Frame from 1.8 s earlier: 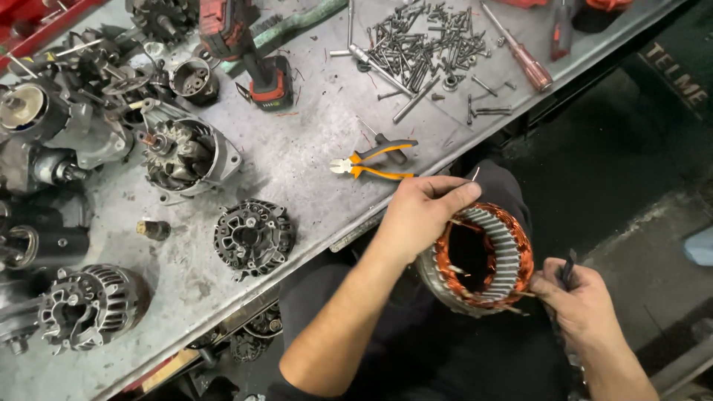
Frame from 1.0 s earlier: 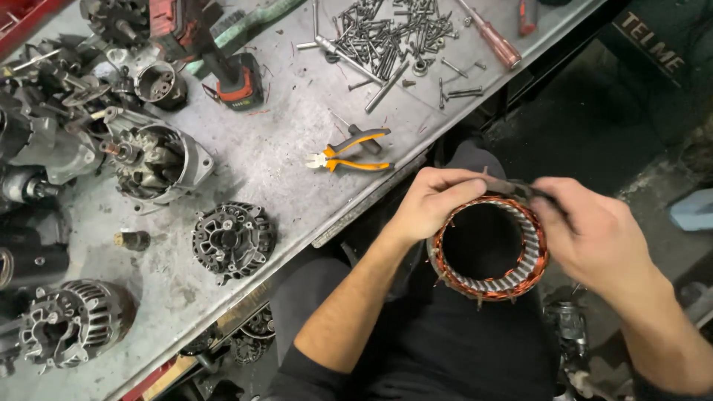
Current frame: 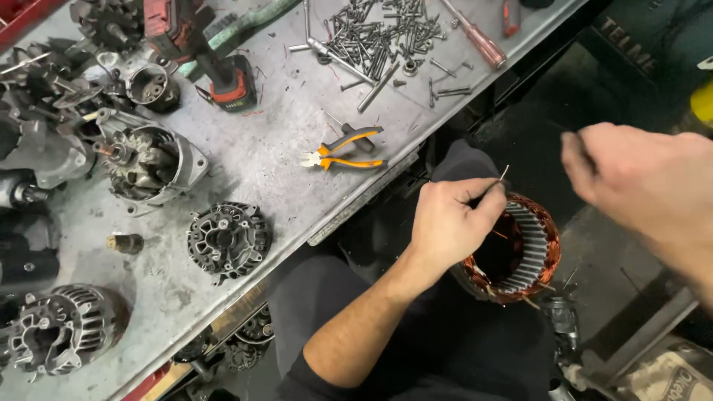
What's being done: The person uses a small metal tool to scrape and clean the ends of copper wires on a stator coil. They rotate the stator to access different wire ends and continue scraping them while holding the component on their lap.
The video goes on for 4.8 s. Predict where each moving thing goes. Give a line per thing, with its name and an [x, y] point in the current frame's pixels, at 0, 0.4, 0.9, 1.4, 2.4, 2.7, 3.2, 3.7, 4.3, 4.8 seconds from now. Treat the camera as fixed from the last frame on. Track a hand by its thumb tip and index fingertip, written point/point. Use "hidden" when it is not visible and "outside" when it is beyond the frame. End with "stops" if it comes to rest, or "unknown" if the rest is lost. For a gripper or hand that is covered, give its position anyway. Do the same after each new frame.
copper-wound stator ring: [507, 248] [513, 259] [510, 254] [491, 248] [430, 292] [470, 268] [448, 236] [446, 260] [448, 257] [469, 234]
small dark metal scraper knife: [579, 147] [530, 202] [601, 176] [547, 269] hidden hidden [525, 293] [526, 196] [542, 199] [562, 200]
left hand: [500, 188]/[502, 182] [503, 193]/[503, 185] [496, 196]/[505, 180] [452, 205]/[464, 179] [397, 189]/[452, 221] [344, 184]/[374, 184] [508, 233]/[489, 210] [497, 257]/[496, 219] [515, 291]/[504, 250] [503, 275]/[482, 270]
right hand: [548, 172]/[589, 191] [537, 181]/[563, 187] [573, 171]/[589, 176] [552, 247]/[534, 238] [415, 360]/[419, 332] [470, 323]/[466, 290] [507, 295]/[500, 284] [521, 186]/[554, 197] [524, 202]/[541, 204] [525, 215]/[516, 204]

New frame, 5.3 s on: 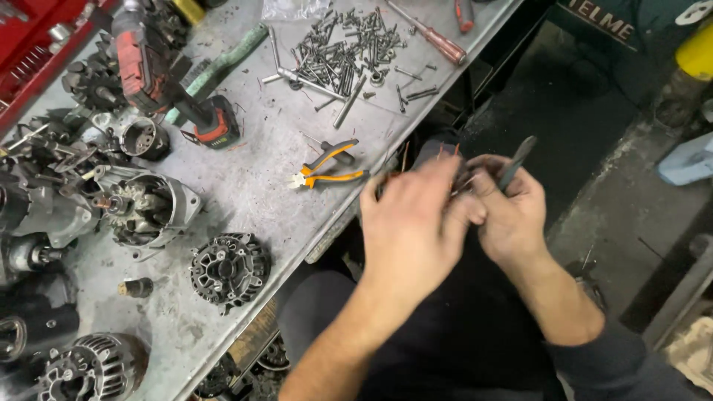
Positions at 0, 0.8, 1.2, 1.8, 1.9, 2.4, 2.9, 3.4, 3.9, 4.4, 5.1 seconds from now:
copper-wound stator ring: [435, 198] [422, 194] [397, 204] [410, 207] stops
small dark metal scraper knife: [514, 167] [516, 151] [496, 170] [453, 265] [446, 282] [446, 235] [438, 234] [437, 230] [447, 225] [436, 238] [465, 206]
left hand: [459, 192]/[445, 162] [455, 185]/[430, 151] [465, 193]/[442, 200] [439, 164]/[418, 182] [434, 162]/[413, 183] [426, 163]/[405, 186] [423, 163]/[409, 178] [414, 157]/[402, 172] [411, 159]/[398, 176] stops
right hand: [477, 175]/[474, 167] [507, 163]/[492, 161] [496, 184]/[490, 169] [440, 260]/[437, 229] [440, 282]/[427, 251] [442, 240]/[445, 226] [434, 243]/[440, 231] [430, 235]/[437, 227] [440, 226]/[448, 219] [433, 238]/[440, 235] [450, 214]/[457, 218]

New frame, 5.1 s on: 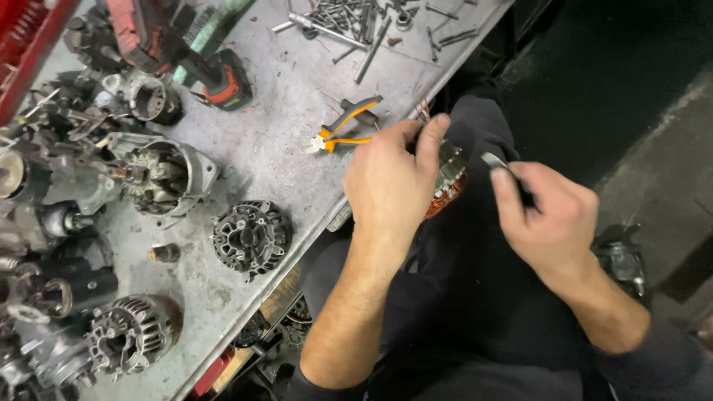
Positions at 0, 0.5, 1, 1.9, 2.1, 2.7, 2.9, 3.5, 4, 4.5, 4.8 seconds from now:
copper-wound stator ring: [437, 178] [435, 174] [437, 170] [428, 163] [428, 164] [431, 164] [429, 163] stops
small dark metal scraper knife: [506, 173] [498, 174] [488, 186] [490, 179] [493, 175] [478, 202] [492, 193] [487, 187] [484, 191] [482, 187] [477, 196]
right hand: [486, 182]/[495, 186] [479, 182]/[488, 186] [472, 190]/[484, 188] [476, 183]/[488, 181] [482, 180]/[494, 176] [473, 195]/[482, 188] [479, 193]/[489, 188] [479, 186]/[489, 182] [473, 191]/[484, 187] [470, 184]/[481, 182] [466, 193]/[478, 189]

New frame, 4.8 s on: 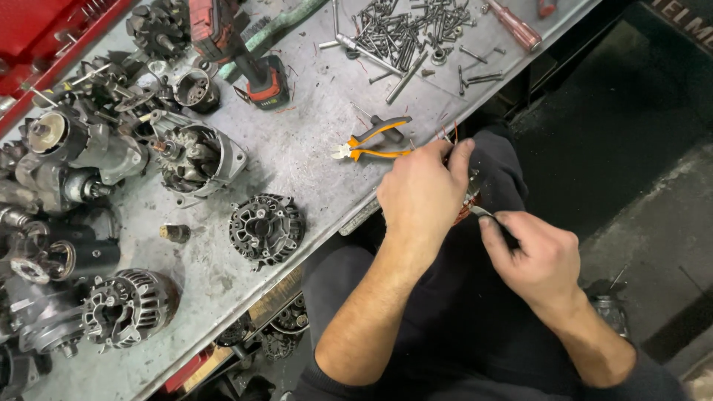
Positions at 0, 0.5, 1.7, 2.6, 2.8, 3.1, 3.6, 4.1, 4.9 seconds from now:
small dark metal scraper knife: [494, 223] [506, 215] [483, 216] [485, 222] [493, 220] [494, 219] [501, 220] [493, 224] [502, 215]

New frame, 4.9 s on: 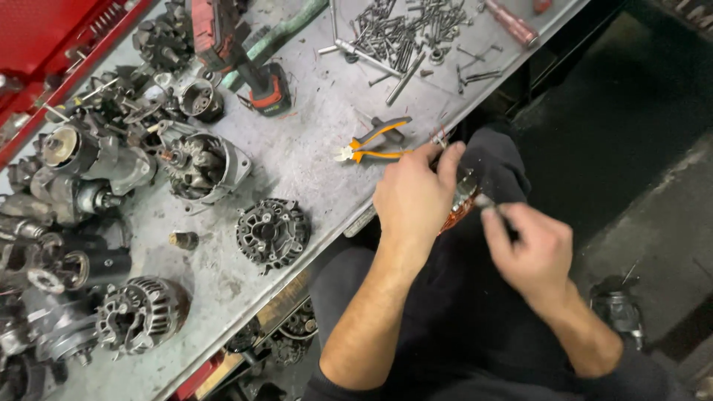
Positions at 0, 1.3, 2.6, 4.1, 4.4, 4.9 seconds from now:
small dark metal scraper knife: [497, 213] [519, 204] [531, 124] [540, 157] [533, 155] [546, 170]
left hand: [461, 143]/[444, 158] [464, 150]/[448, 166] [498, 170]/[489, 172] [509, 177]/[493, 182] [497, 174]/[489, 161] [499, 177]/[499, 163]
right hand: [484, 214]/[494, 215] [512, 202]/[512, 200] [530, 143]/[540, 136] [531, 166]/[536, 159] [511, 178]/[503, 159] [532, 165]/[544, 163]

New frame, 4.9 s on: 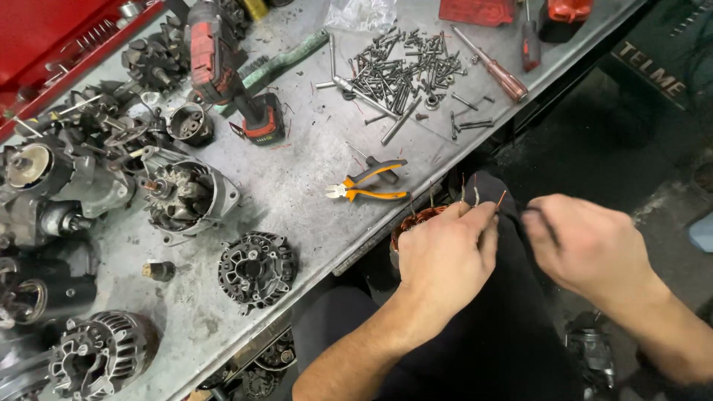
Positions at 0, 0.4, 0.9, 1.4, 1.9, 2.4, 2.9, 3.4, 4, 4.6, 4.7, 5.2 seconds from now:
copper-wound stator ring: [437, 243] [440, 245] [440, 250] [446, 256] [441, 249] [434, 244] [426, 241] [429, 247] [442, 248] [448, 256] stops
small dark metal scraper knife: [537, 218] [544, 188] [545, 200] [554, 230] [533, 235] [494, 212] [476, 218] [493, 222] [529, 197] [539, 255] [551, 232] [551, 224]
left hand: [494, 225]/[493, 210] [496, 234]/[491, 222] [503, 248]/[497, 230] [512, 249]/[502, 238] [502, 242]/[493, 226] [456, 220]/[458, 207] [454, 218]/[453, 204] [472, 230]/[468, 219] [487, 242]/[479, 228] [516, 254]/[502, 247] [516, 254]/[503, 249] [516, 256]/[501, 254]
right hand: [523, 212]/[534, 211] [531, 201]/[566, 217] [528, 215]/[566, 233] [531, 230]/[574, 248] [518, 227]/[550, 245] [481, 201]/[511, 216] [475, 204]/[504, 215] [482, 215]/[513, 224] [505, 208]/[539, 223] [527, 245]/[567, 258] [536, 237]/[574, 253] [534, 234]/[574, 252]

